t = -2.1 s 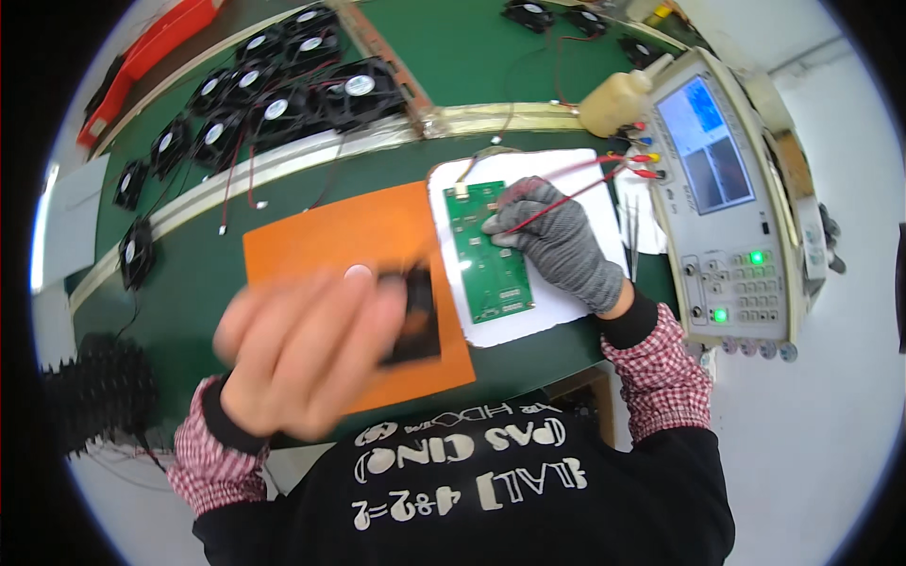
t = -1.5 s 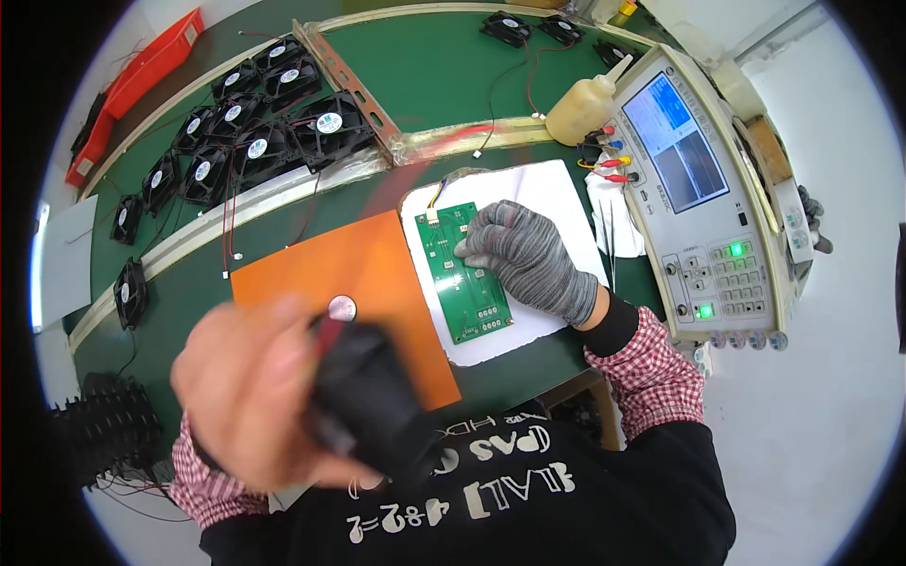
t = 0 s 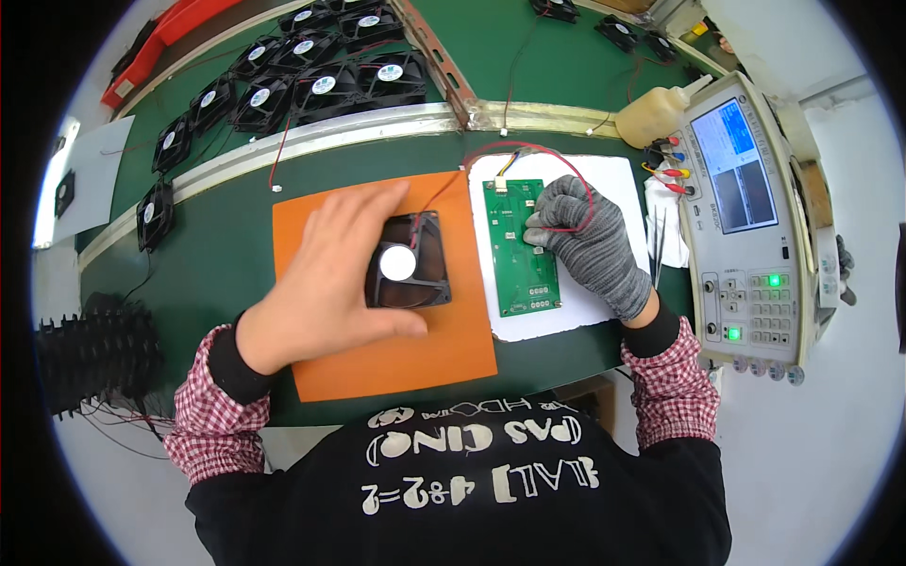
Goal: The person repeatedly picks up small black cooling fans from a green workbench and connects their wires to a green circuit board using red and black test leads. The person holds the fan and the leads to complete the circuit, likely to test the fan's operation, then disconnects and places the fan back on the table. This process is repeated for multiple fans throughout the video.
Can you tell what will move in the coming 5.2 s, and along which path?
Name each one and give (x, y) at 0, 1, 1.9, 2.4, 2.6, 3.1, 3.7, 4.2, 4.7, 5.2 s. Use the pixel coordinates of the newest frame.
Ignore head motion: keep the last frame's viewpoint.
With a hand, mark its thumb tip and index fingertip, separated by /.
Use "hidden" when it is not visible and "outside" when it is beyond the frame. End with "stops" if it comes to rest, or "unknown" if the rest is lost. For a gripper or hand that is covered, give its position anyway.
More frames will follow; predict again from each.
small black cooling fan: (405, 260) (326, 403) (497, 367) (395, 250) (396, 248) (425, 297) (217, 443) (518, 54) (495, 264) (380, 218)
left hand: (402, 304)/(406, 190) (359, 347)/(245, 304) (442, 393)/(500, 395) (367, 255)/(412, 235) (383, 281)/(394, 180) (396, 334)/(369, 266) (243, 474)/(332, 479) (490, 125)/outside (423, 285)/(424, 282) (347, 269)/(348, 258)
right hand: (531, 239)/(537, 224) (525, 237)/(537, 226) (524, 295)/(505, 257) (541, 227)/(540, 217) (524, 237)/(541, 220) (518, 239)/(539, 224) (520, 239)/(545, 226) (529, 231)/(546, 217) (520, 268)/(517, 211) (542, 229)/(540, 218)

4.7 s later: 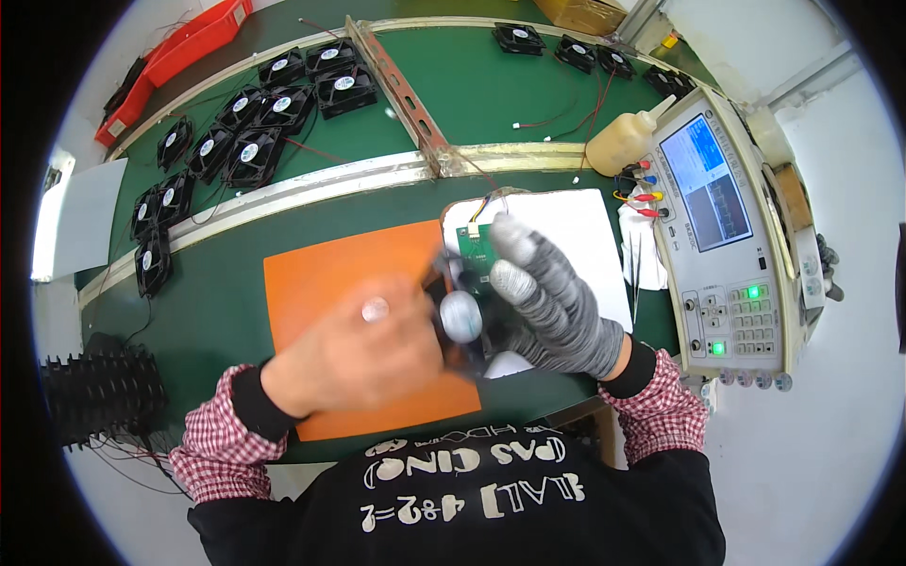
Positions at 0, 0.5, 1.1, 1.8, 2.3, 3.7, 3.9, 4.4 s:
small black cooling fan: (467, 314) (357, 275) (389, 311) (316, 514) (282, 531) (477, 320) (242, 179) (395, 301)
left hand: (402, 337)/(402, 335) (331, 325)/(330, 316) (400, 349)/(392, 259) (271, 480)/(223, 441) (244, 469)/(289, 432) (407, 311)/(408, 305) (257, 262)/(248, 266) (395, 368)/(368, 290)
right hand: (494, 313)/(482, 265) (514, 271)/(511, 260) (506, 277)/(511, 268) (504, 284)/(506, 268) (501, 284)/(502, 269) (497, 316)/(503, 257) (544, 264)/(532, 241) (512, 274)/(511, 261)

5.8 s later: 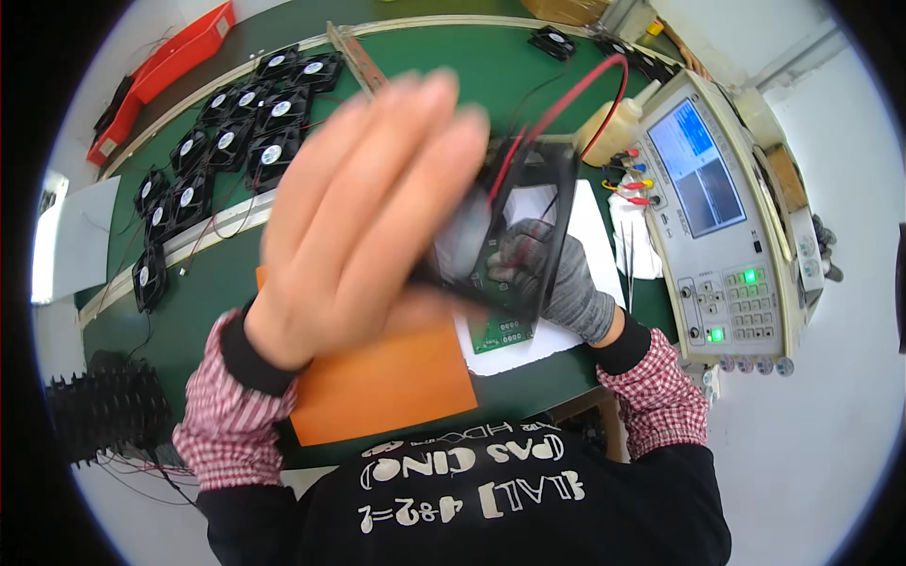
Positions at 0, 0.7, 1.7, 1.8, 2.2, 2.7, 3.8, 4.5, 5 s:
small black cooling fan: (488, 226) (486, 402) (367, 320) (368, 320) (372, 317) (368, 322) (445, 274) (511, 479) (218, 212)
left hand: (460, 253)/(439, 109) (409, 408)/(410, 406) (382, 366)/(361, 259) (384, 366)/(366, 266) (379, 363)/(363, 270) (374, 361)/(359, 271) (431, 301)/(396, 168) (422, 491)/(428, 484) (204, 284)/(202, 268)
right hand: (497, 272)/(503, 258) (488, 327)/(456, 300) (516, 270)/(500, 270) (516, 268)/(501, 269) (511, 269)/(502, 272) (496, 281)/(485, 279) (496, 277)/(487, 277) (473, 381)/(440, 356) (514, 332)/(506, 323)

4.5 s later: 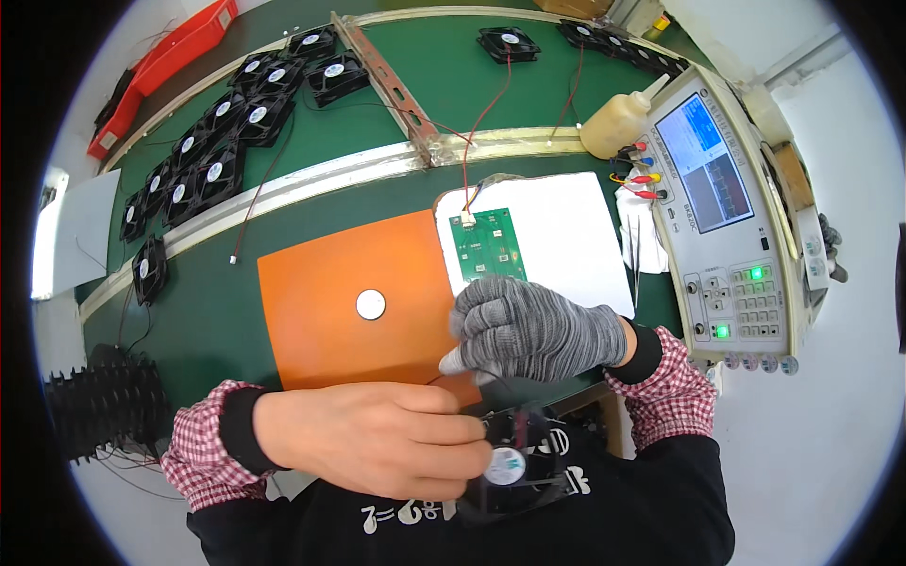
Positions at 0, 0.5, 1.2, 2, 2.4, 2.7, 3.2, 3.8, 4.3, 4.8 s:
small black cooling fan: (512, 461) (239, 182) (397, 293) (265, 439) (321, 442) (535, 169) (433, 128) hidden hidden hidden
small black cooling fan: (337, 76) (337, 76) (337, 76) (337, 76) (337, 76) (337, 76) (321, 117) (295, 210) (394, 321) (278, 508)
left hand: (421, 469)/(428, 462) (219, 251)/(220, 234) (403, 347)/(398, 237) (286, 456)/(355, 463) (351, 434)/(308, 356) (506, 202)/(519, 70) (421, 179)/(435, 104) (295, 254)/(321, 223) (409, 367)/(403, 262) (302, 527)/(378, 480)
right hand: (479, 362)/(448, 334) (522, 314)/(515, 306) (493, 265)/(516, 249) (493, 267)/(517, 256) (495, 269)/(515, 258) (502, 264)/(513, 248) (533, 254)/(559, 194) (522, 251)/(517, 235) (501, 269)/(520, 252) (498, 270)/(519, 254)

